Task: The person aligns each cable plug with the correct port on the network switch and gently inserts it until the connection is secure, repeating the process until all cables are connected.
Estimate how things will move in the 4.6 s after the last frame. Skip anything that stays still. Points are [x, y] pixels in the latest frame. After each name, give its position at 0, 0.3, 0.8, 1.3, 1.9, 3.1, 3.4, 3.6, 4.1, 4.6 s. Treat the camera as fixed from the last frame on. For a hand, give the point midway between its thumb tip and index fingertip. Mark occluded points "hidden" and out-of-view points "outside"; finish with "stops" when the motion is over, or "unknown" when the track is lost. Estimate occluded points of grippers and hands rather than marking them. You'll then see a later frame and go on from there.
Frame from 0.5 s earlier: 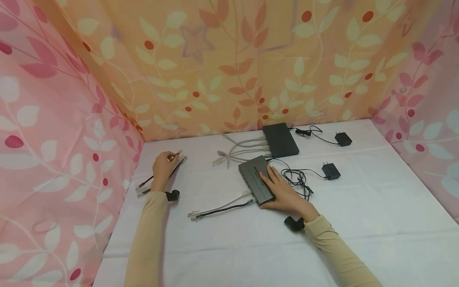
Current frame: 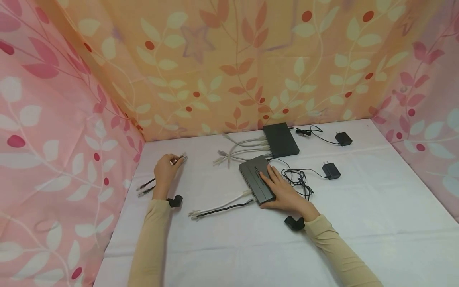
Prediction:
short black network cable: [165, 175] [168, 177] [176, 178] [183, 183] [194, 188] [213, 197] [216, 197] stops
left hand: [179, 160] [184, 163] [192, 167] [201, 172] [213, 179] [235, 190] [238, 190] stops

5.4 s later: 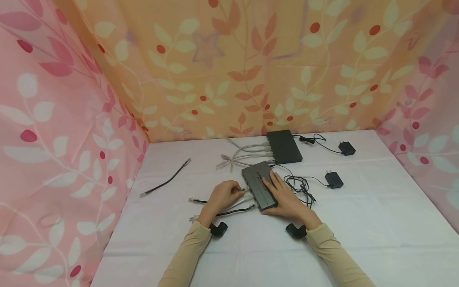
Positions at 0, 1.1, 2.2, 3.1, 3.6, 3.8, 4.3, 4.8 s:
left hand: [242, 194] [245, 193] [245, 192] [224, 192] [208, 181] [201, 176] [190, 167] [183, 162]

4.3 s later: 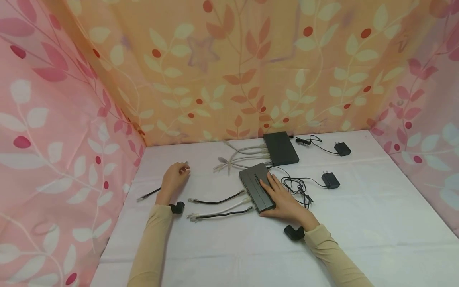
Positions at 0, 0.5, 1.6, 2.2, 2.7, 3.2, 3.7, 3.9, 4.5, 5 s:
short black network cable: [162, 187] [162, 185] [164, 186] [172, 190] [182, 195] [188, 196] [192, 196] [194, 197] [202, 196] [207, 195]
left hand: [187, 170] [181, 165] [182, 168] [192, 174] [203, 182] [209, 182] [214, 182] [216, 184] [224, 185] [231, 188]

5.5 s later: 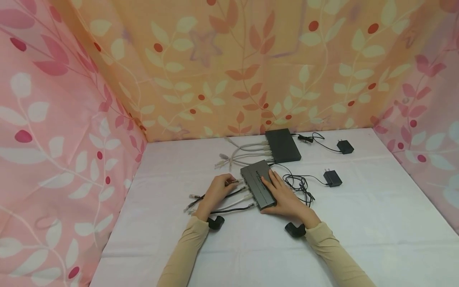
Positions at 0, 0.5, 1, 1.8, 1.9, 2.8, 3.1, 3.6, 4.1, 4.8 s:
short black network cable: [211, 191] [212, 192] [213, 193] [214, 191] [214, 191] [215, 186] [218, 181] [220, 179] stops
left hand: [237, 184] [237, 185] [238, 185] [241, 184] [240, 184] [244, 181] [245, 179] [247, 177] [248, 176] [247, 174]

